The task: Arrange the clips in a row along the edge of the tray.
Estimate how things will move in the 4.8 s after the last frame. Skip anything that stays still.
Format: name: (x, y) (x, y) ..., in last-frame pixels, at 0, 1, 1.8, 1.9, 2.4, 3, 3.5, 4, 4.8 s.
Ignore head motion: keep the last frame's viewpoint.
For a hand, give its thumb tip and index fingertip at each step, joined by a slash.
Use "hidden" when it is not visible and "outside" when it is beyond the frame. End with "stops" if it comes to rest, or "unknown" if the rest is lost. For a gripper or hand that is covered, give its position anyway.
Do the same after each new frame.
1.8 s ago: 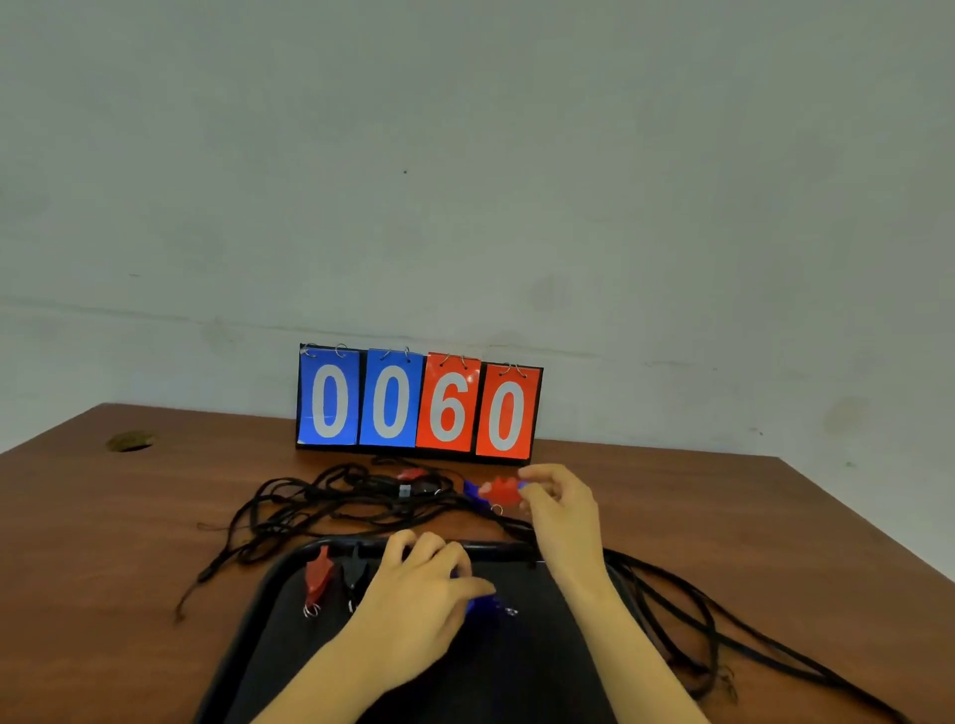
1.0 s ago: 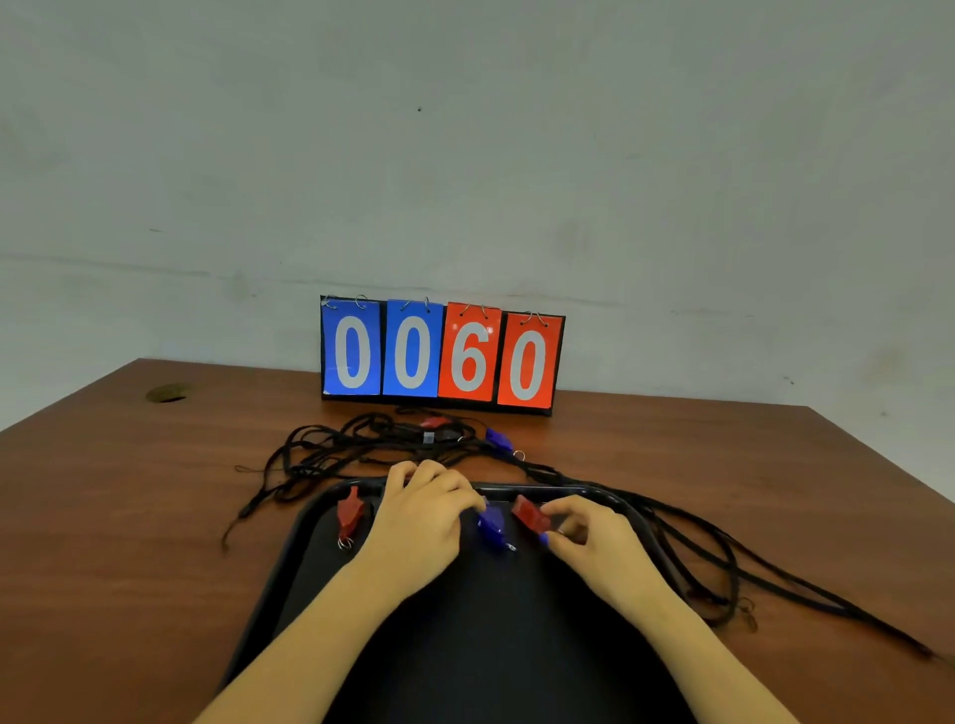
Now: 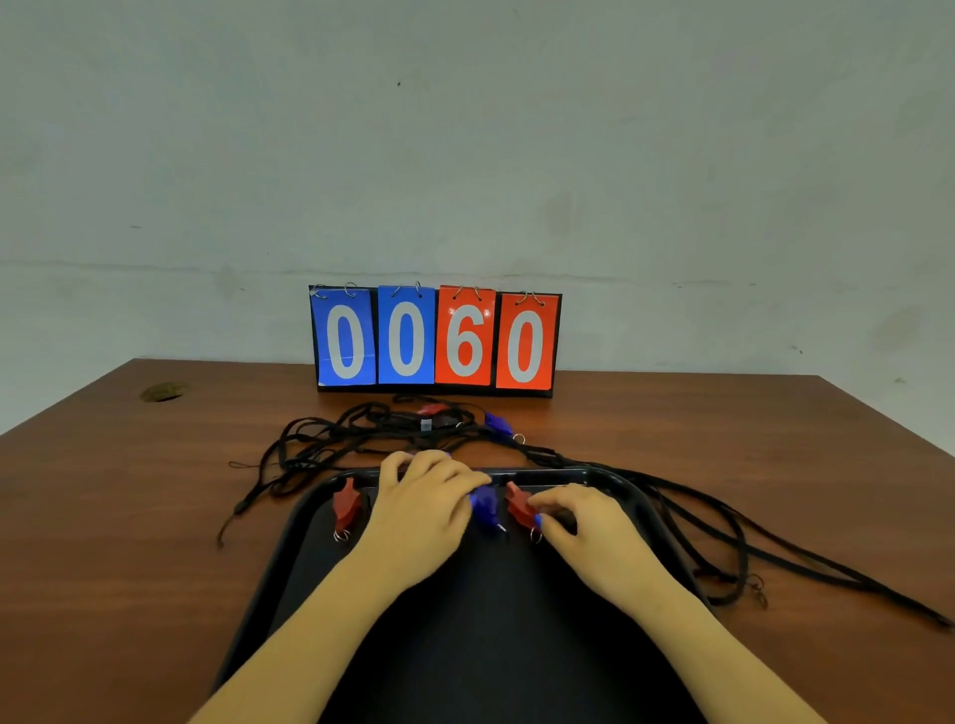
red whistle: (521, 506) (517, 505) (514, 501) (514, 502) (510, 503) (504, 501) (507, 490) stops
blue whistle: (498, 425) (498, 425) (498, 425) (498, 425) (498, 425) (498, 425) (498, 425) (491, 421) (545, 416)
left hand: (466, 496)/(481, 478) (478, 490)/(477, 440) (480, 494)/(484, 467) (478, 495)/(482, 468) (479, 494)/(484, 469) (470, 487)/(481, 472) (445, 427)/(452, 398) (406, 416)/(422, 404) (414, 397)/(418, 400)
right hand: (536, 513)/(519, 487) (523, 528)/(511, 511) (528, 521)/(510, 484) (535, 516)/(524, 474) (524, 523)/(506, 490) (511, 529)/(499, 483) (523, 501)/(504, 461) (487, 421)/(483, 400) (534, 424)/(539, 392)

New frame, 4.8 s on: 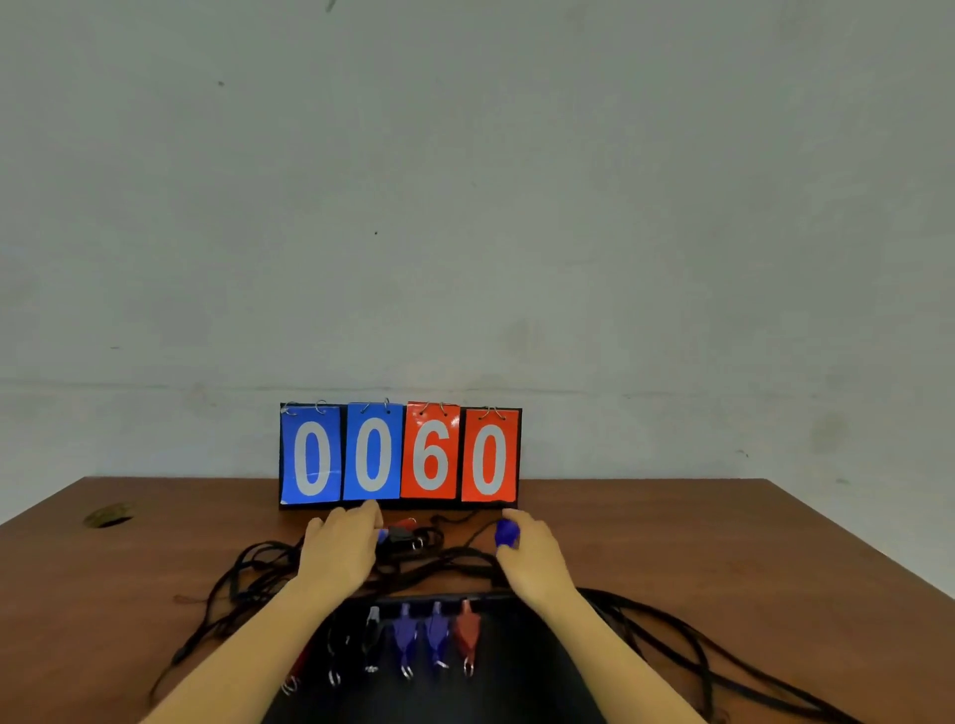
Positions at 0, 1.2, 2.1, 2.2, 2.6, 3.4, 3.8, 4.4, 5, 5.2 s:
black whistle: (397, 537) (545, 688) (551, 696) (546, 689) (509, 640) (505, 630) (505, 628) stops
blue whistle: (507, 533) (538, 623) (546, 630) (545, 625) (543, 623) (532, 629) stops
left hand: (377, 517)/(381, 520) (523, 654)/(537, 648) (544, 716)/(562, 693) (537, 712)/(555, 689) (514, 715)/(528, 674) (524, 696)/(513, 655) (523, 687)/(518, 625) (518, 678)/(514, 607) (507, 714)/(504, 663) (505, 715)/(503, 657)
right hand: (497, 543)/(501, 508) (548, 637)/(533, 601) (543, 626)/(530, 592) (544, 622)/(530, 591) (543, 625)/(531, 591) (541, 631)/(519, 596) (540, 633)/(517, 604) (524, 635)/(513, 597) (527, 635)/(510, 589) (530, 628)/(512, 588)

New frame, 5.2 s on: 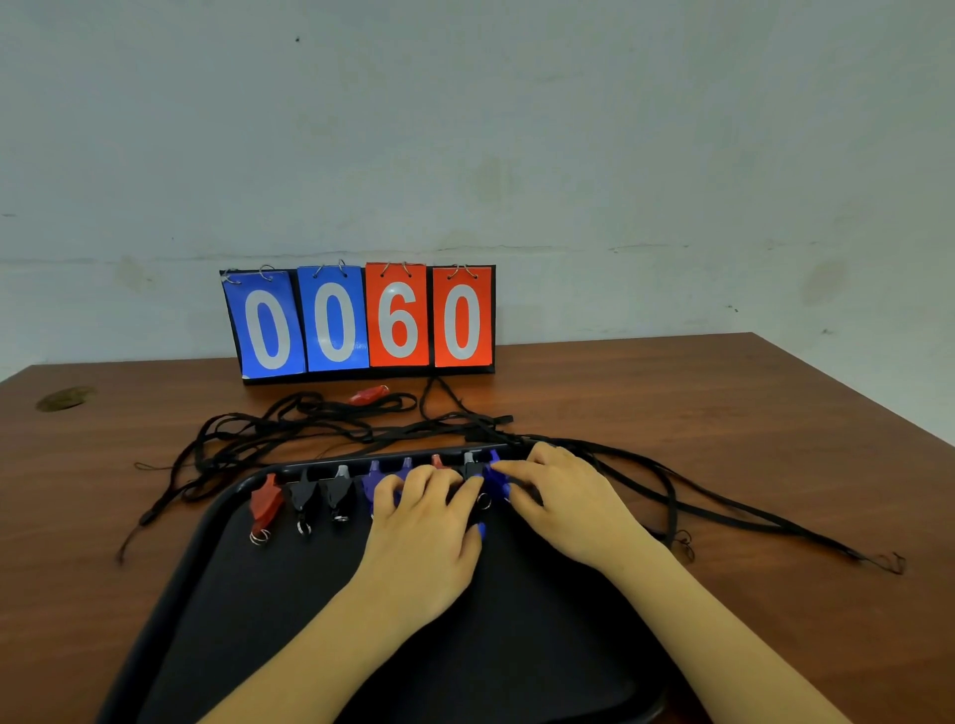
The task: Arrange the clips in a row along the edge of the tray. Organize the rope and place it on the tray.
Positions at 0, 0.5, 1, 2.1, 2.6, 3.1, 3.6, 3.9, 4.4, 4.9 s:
red whistle: (370, 394) (370, 394) (370, 394) (370, 394) (358, 380) (496, 396) (536, 471) (541, 487) (532, 480) (525, 479)
left hand: (476, 548)/(475, 501) (473, 545)/(473, 498) (460, 501)/(461, 463) (212, 490)/(237, 465) (211, 490)/(231, 467) (207, 499)/(238, 482) (248, 532)/(285, 514) (261, 541)/(299, 524) (274, 555)/(311, 532) (281, 560)/(315, 538)
right hand: (500, 474)/(483, 440) (503, 469)/(487, 437) (499, 474)/(487, 441) (389, 402)/(375, 385) (361, 383)/(359, 367) (485, 410)/(499, 393) (519, 469)/(539, 469) (551, 460)/(543, 457) (527, 479)/(529, 463) (528, 459)/(542, 433)

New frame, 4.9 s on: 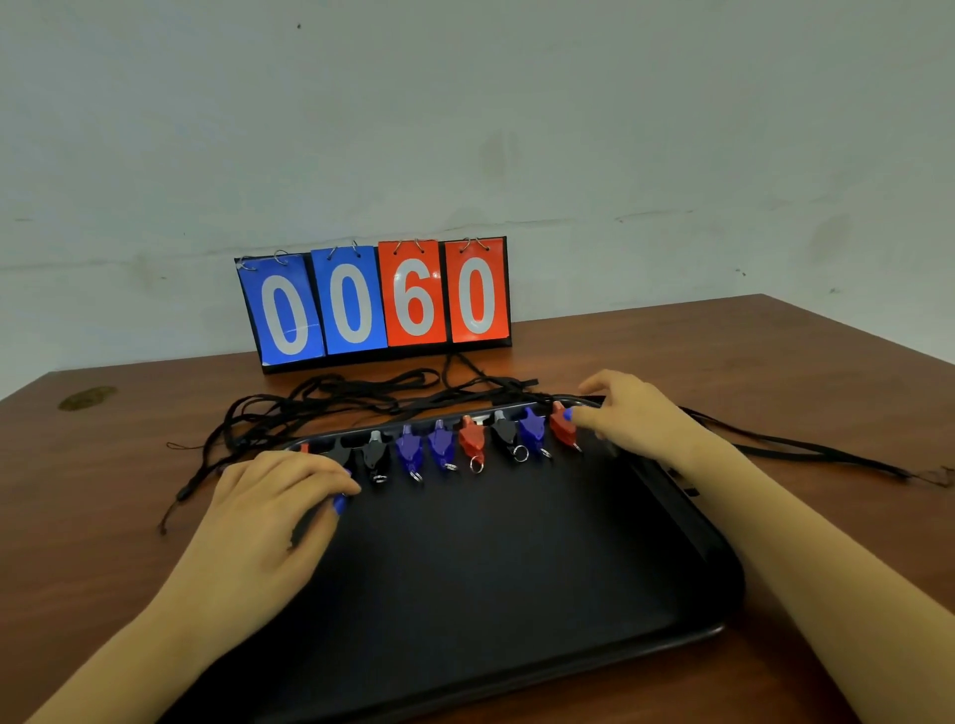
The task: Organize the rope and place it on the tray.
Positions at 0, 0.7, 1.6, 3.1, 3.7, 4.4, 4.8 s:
black lanyard cord: (754, 443) (752, 451) (602, 339) (391, 425) (437, 500) (454, 509) (446, 487)
left hand: (331, 509)/(360, 492) (348, 526)/(385, 516) (372, 512)/(397, 471) (139, 410)/(148, 386) (224, 487)/(217, 508) (265, 512)/(219, 532) (263, 496)/(228, 517)
right hand: (561, 410)/(571, 388) (739, 448)/(756, 434) (583, 325)/(574, 286) (561, 386)/(542, 393) (620, 464)/(611, 452) (653, 459)/(656, 466) (625, 435)/(629, 431)

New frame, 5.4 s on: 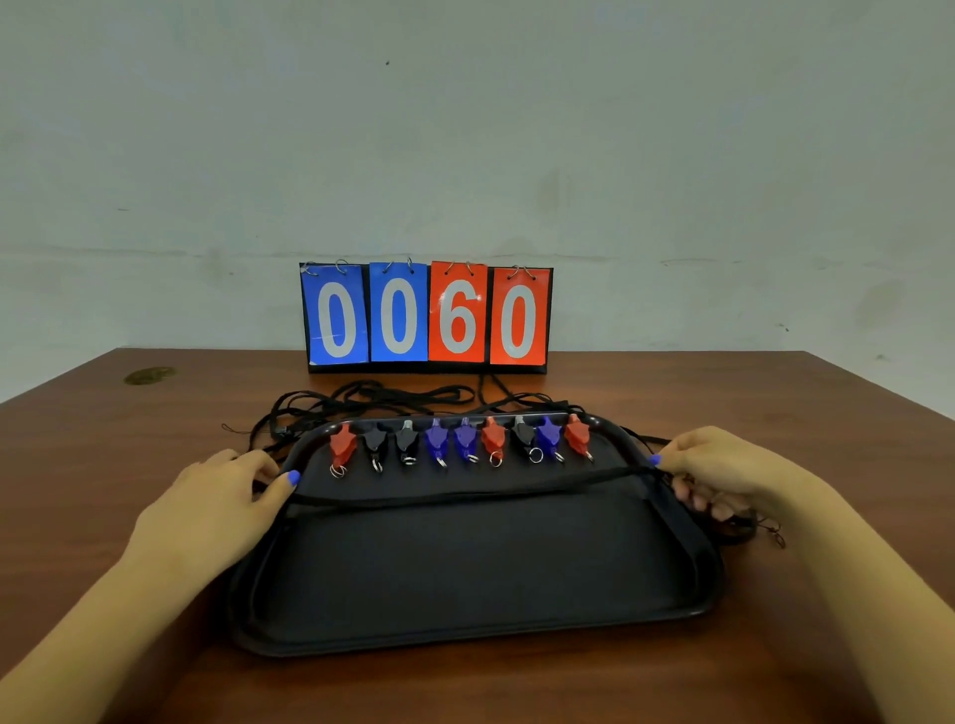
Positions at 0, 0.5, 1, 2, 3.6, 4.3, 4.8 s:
black lanyard cord: (734, 528) (734, 528) (731, 517) (684, 434) (405, 502) (452, 450) (466, 465)
left hand: (299, 469)/(281, 471) (300, 464)/(292, 441) (332, 510)/(347, 483) (367, 518)/(374, 497) unknown
right hand: (661, 463)/(654, 480) (677, 441)/(675, 457) (720, 514)/(741, 510) (762, 436)/(756, 447) (467, 520)/(446, 536) (677, 422)/(655, 415) (680, 432)/(665, 430)

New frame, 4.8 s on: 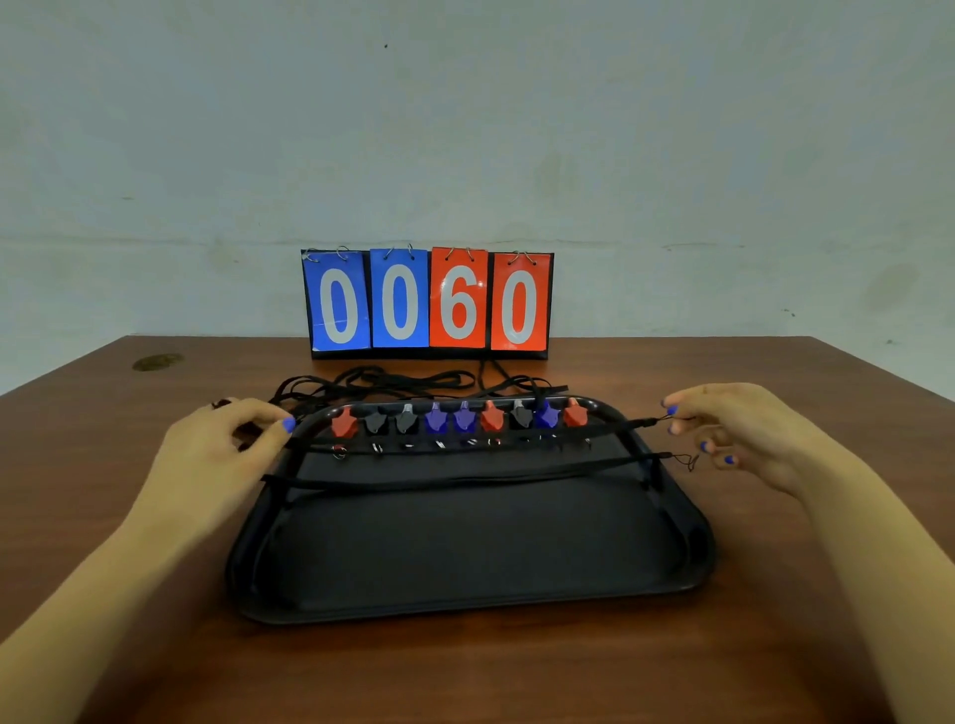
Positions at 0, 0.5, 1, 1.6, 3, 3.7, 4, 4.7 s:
black lanyard cord: (460, 443) (475, 474) (482, 476) (476, 477) (550, 456) stops
black lanyard cord: (509, 382) (509, 382) (509, 382) (509, 382) (496, 384) (352, 394) (361, 432) (412, 347)
left hand: (286, 420)/(296, 423) (308, 460)/(277, 475) (330, 467)/(309, 477) (321, 462)/(318, 468) (276, 417)/(289, 431) (381, 439)/(395, 452) (377, 462)/(401, 484) (324, 417)/(351, 434)
right hand: (676, 414)/(661, 412) (674, 438)/(664, 444) (681, 435)/(673, 445) (680, 432)/(672, 442) (540, 383)/(564, 391) (372, 417)/(363, 432) (374, 435)/(358, 449) (525, 305)/(499, 288)

